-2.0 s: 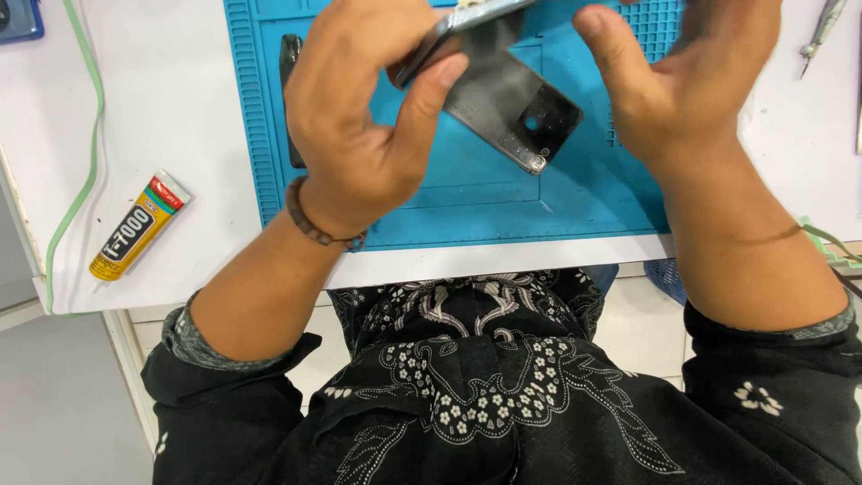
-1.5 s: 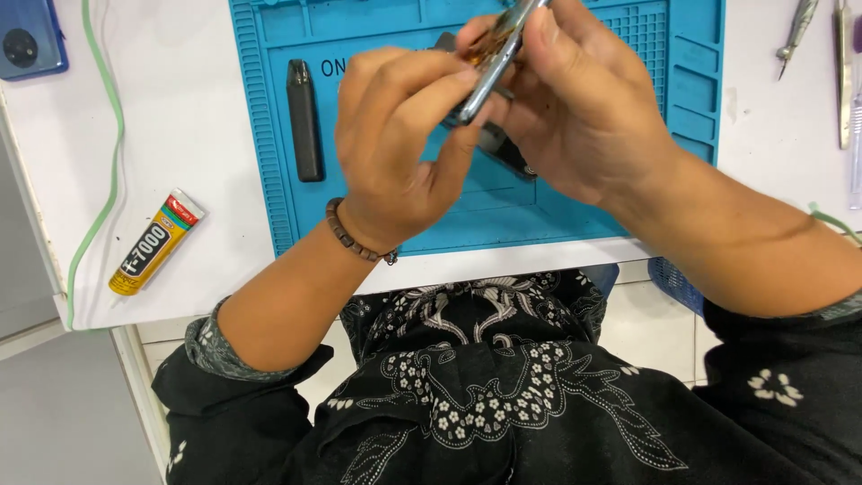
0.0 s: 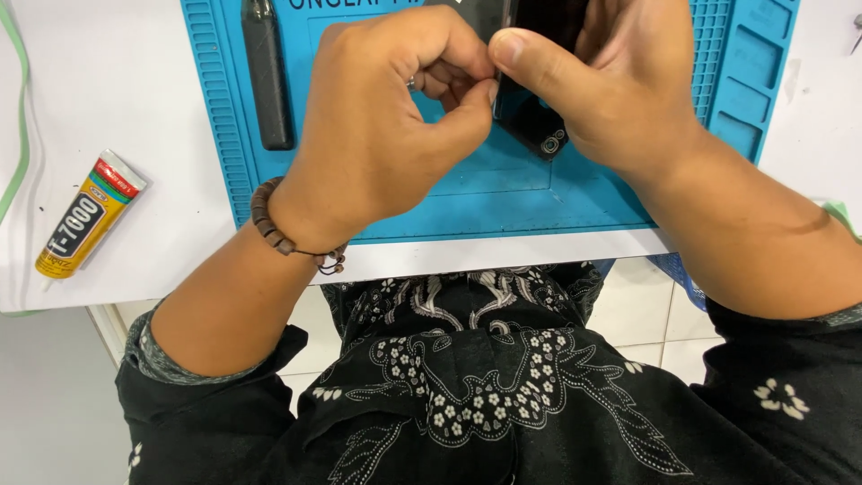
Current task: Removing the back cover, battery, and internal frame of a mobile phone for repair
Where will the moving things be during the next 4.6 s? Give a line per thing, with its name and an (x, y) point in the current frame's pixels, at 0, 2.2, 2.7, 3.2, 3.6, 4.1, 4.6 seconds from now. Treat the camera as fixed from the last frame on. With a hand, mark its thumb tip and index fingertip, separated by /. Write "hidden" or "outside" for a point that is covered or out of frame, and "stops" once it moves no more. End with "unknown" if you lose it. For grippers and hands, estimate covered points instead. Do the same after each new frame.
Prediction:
opened smartphone with blue frame: (532, 47) (462, 45) (434, 32) (400, 17) (372, 9) (384, 11) (393, 12)
thin metal razor blade: hidden hidden (554, 86) (551, 87) (553, 87) (566, 89) (572, 84)
left hand: (487, 82)/(483, 98) (472, 32)/outside unknown

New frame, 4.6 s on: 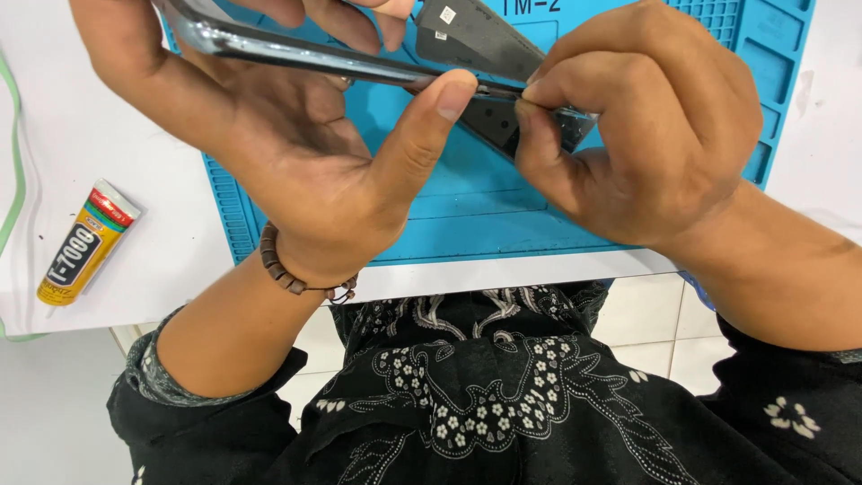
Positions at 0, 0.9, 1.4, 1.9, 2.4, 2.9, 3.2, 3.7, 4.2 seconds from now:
opened smartphone with blue frame: (364, 65) (361, 79) (372, 63) (395, 57) (417, 63) (415, 56) (344, 64) (337, 73) (340, 84)
thin metal razor blade: (566, 116) (558, 125) (560, 114) (559, 90) (562, 97) (569, 101) (569, 116) (566, 124) (562, 128)
left hand: (467, 60)/outside (474, 82)/outside (474, 68)/outside (463, 71)/outside (445, 74)/outside (439, 67)/outside (452, 75)/(155, 12) (451, 84)/(143, 64) (464, 94)/(145, 45)
right hand: (535, 82)/(551, 86) (541, 76)/(547, 93) (536, 79)/(551, 91) (534, 69)/(548, 80) (525, 88)/(537, 107) (540, 83)/(553, 95) (550, 81)/(557, 94) (546, 94)/(558, 96) (548, 100)/(561, 97)

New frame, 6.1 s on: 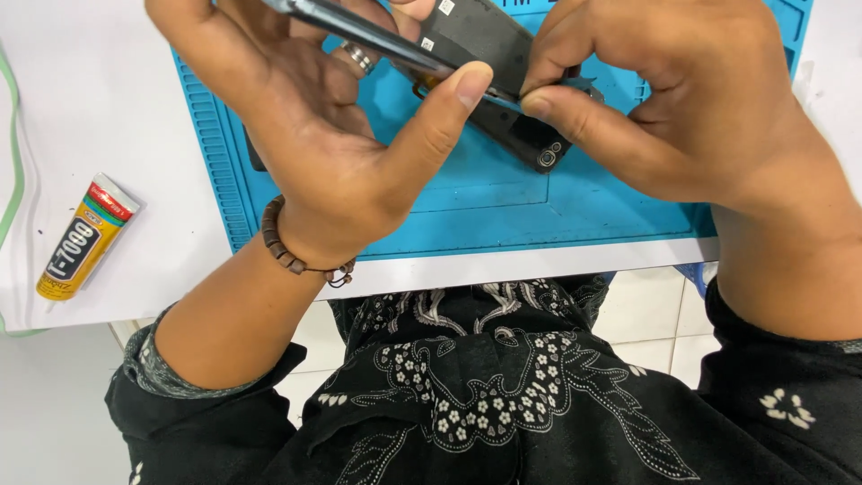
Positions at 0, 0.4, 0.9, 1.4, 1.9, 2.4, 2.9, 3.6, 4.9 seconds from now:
opened smartphone with blue frame: (411, 57) (414, 56) (426, 72) (388, 62) (428, 45) (502, 11) (499, 51) (520, 82) (527, 90)
thin metal razor blade: (568, 85) (566, 85) (554, 100) (552, 95) (625, 23) outside (650, 57) (612, 74) (625, 116)
left hand: (471, 63)/outside (480, 72)/outside (490, 95)/outside (476, 82)/outside (482, 109)/(312, 51) (513, 74)/outside (534, 144)/outside (562, 167)/outside (565, 191)/outside
right hand: (525, 76)/(543, 92) (524, 94)/(547, 101) (531, 126)/(551, 118) (551, 102)/(564, 97) outside outside (668, 41)/(662, 22) (603, 70)/(605, 92) (587, 100)/(619, 111)

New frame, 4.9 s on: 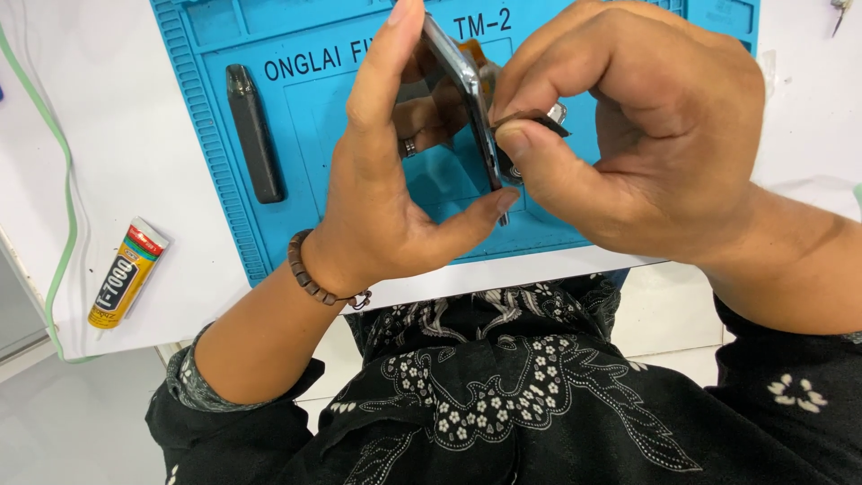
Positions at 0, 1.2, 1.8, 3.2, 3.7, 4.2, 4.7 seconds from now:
opened smartphone with blue frame: (461, 108) (432, 100) (425, 104) (455, 103) (453, 105) (448, 100) (446, 94)
thin metal razor blade: (536, 121) (534, 139) (524, 120) (506, 98) (515, 95) (524, 106) (522, 109)
left hand: (517, 195)/(405, 25) (509, 142)/(377, 57) (505, 140)/(372, 63) (516, 171)/(407, 24) (514, 174)/(389, 20) (515, 171)/(381, 26) (515, 162)/(380, 36)
right hand: (502, 111)/(529, 118) (502, 106)/(525, 117) (496, 102)/(515, 108) (499, 101)/(509, 108) (496, 95)/(514, 107) stops

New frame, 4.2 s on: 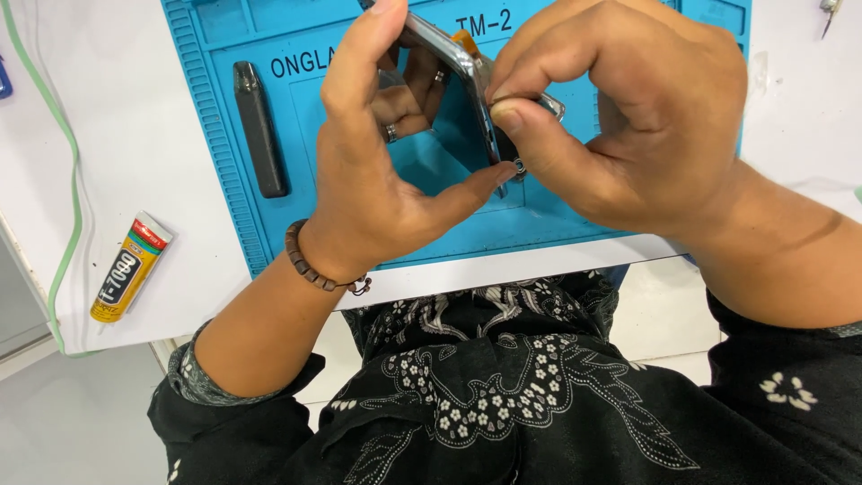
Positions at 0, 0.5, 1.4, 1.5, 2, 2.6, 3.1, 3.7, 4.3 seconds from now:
opened smartphone with blue frame: (451, 94) (450, 88) (432, 96) (431, 88) (447, 86) (452, 90) (445, 93) (419, 99) (439, 69)
thin metal razor blade: (525, 98) (523, 102) (528, 121) (528, 112) (499, 94) (514, 81) hidden hidden hidden
left hand: (515, 166)/(388, 21) (516, 157)/(387, 30) (498, 118)/(389, 69) (502, 119)/(389, 59) (512, 150)/(396, 30) (512, 157)/(411, 23) (491, 152)/outside (487, 168)/outside (355, 87)/(295, 16)

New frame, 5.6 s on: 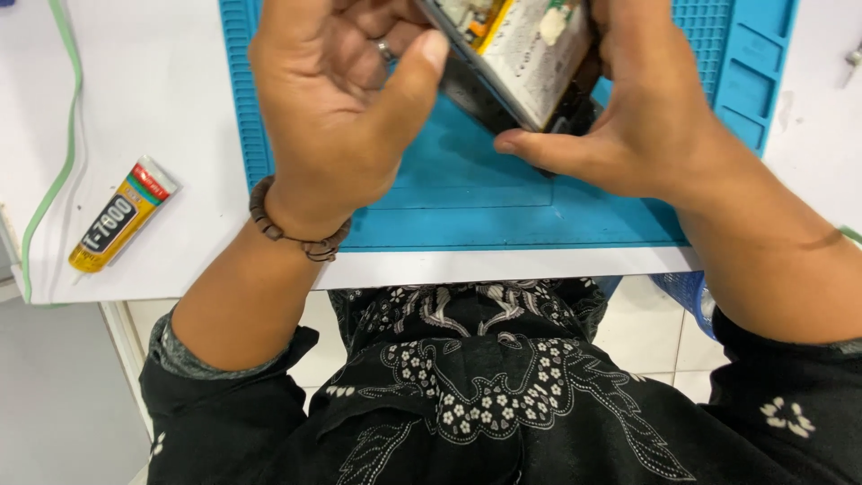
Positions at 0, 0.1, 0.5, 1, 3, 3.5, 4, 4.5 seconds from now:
opened smartphone with blue frame: (519, 54) (513, 43) (496, 38) (532, 39) (475, 71) (519, 110) (511, 103) (536, 75)
left hand: (431, 34)/outside (426, 19)/outside (388, 21)/outside (441, 36)/outside (465, 47)/outside (541, 135)/outside (556, 148)/outside (575, 142)/outside
right hand: (501, 140)/outside (495, 143)/outside (493, 146)/outside (507, 135)/outside outside unknown

